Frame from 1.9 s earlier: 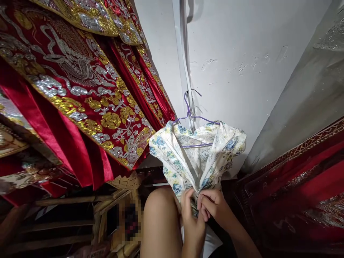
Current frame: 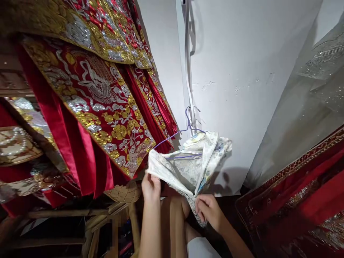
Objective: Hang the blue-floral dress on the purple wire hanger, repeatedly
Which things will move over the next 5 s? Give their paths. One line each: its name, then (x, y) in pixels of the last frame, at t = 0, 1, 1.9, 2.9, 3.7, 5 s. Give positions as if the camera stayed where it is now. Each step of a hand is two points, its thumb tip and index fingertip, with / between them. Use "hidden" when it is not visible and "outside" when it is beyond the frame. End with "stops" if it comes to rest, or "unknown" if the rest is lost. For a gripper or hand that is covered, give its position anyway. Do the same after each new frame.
white dress with blue floral print: (191, 170) (211, 209) (190, 176) (208, 171) (198, 173) (191, 177)
purple wire hanger: (188, 138) (188, 138) (188, 138) (188, 138) (188, 138) (202, 140)
left hand: (151, 168)/(152, 165) (210, 204)/(214, 198) (162, 178)/(162, 174) (166, 148)/(169, 145) (139, 154)/(153, 147) unknown

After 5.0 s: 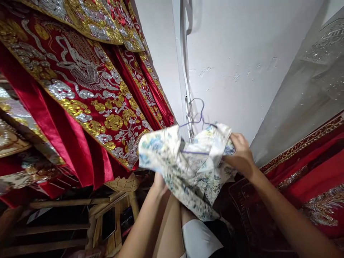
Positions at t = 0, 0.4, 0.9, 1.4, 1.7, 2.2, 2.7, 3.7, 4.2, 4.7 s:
white dress with blue floral print: (188, 166) (184, 160) (186, 162) (189, 166) (187, 164) (183, 169) (187, 161) (195, 157) (195, 155) (202, 157)
purple wire hanger: (199, 130) (189, 129) (191, 127) stops
right hand: (218, 151)/(221, 133) (210, 147)/(214, 129) (189, 189)/(194, 199) (196, 187)/(199, 196) (195, 192)/(201, 201) (204, 189)/(212, 200) (197, 191)/(199, 202) (201, 135)/(200, 142) (197, 146)/(200, 152) (211, 173)/(215, 184)

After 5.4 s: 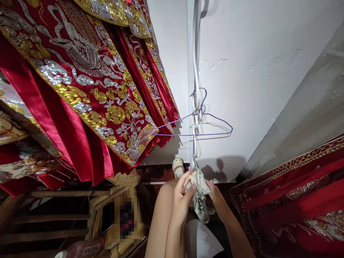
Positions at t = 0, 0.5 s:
left hand: (195, 183)/(192, 171) (195, 194)/(186, 172)
right hand: (209, 178)/(197, 182) (212, 170)/(210, 168)

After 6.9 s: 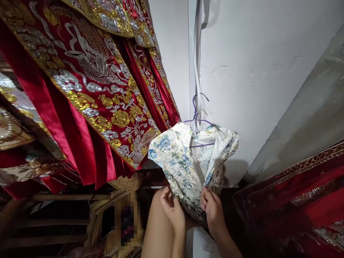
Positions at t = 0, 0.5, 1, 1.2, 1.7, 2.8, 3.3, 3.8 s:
white dress with blue floral print: (192, 165) (206, 161) (202, 161) (205, 171) (212, 164) (193, 182) (212, 192) (218, 220)
left hand: (177, 195)/(171, 191) (201, 202)/(203, 202) (201, 202)/(204, 206) (215, 212)/(218, 219) (203, 172)/(201, 161) (160, 186)/(162, 182) (227, 215)/(228, 219) (203, 179)/(217, 187)
right hand: (204, 188)/(205, 200) (197, 194)/(197, 204) (194, 175)/(194, 182) (201, 146)/(198, 154) (213, 146)/(211, 153) (208, 194)/(211, 205) unknown

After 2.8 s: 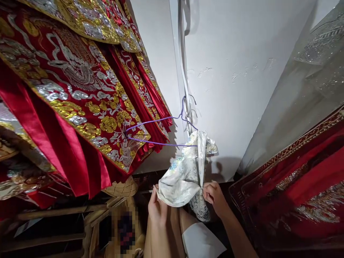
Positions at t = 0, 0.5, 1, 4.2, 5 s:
white dress with blue floral print: (188, 179) (205, 186) (212, 210) (207, 162) (172, 215)
purple wire hanger: (175, 129) (175, 129) (175, 129) (175, 129) (147, 186)
left hand: (157, 187)/(158, 183) (219, 205)/(220, 208) (196, 175)/(210, 181) (158, 149)/(171, 151) (145, 159)/(164, 159)

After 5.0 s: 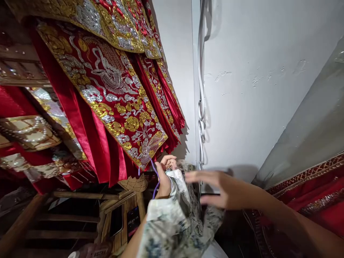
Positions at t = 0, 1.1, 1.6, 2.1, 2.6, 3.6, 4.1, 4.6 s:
white dress with blue floral print: (180, 219) (225, 176) (214, 171) (195, 170) (197, 168) (208, 164) (215, 163) (203, 155)
purple wire hanger: (158, 185) (227, 130) (210, 134) (210, 128) stops
left hand: (158, 159)/(175, 161) (172, 163)/(184, 165) (194, 197)/(191, 185) (184, 202)/(177, 194) (184, 201)/(180, 194) (216, 198)/(216, 205) (212, 148)/(213, 148) (170, 128)/(172, 130)
right hand: (203, 210)/(184, 185) (283, 144)/(282, 151) (264, 160)/(260, 158) (204, 184)/(206, 192) (216, 190)/(220, 201) (210, 136)/(207, 140) (216, 152)/(216, 161) (213, 157)/(212, 163)

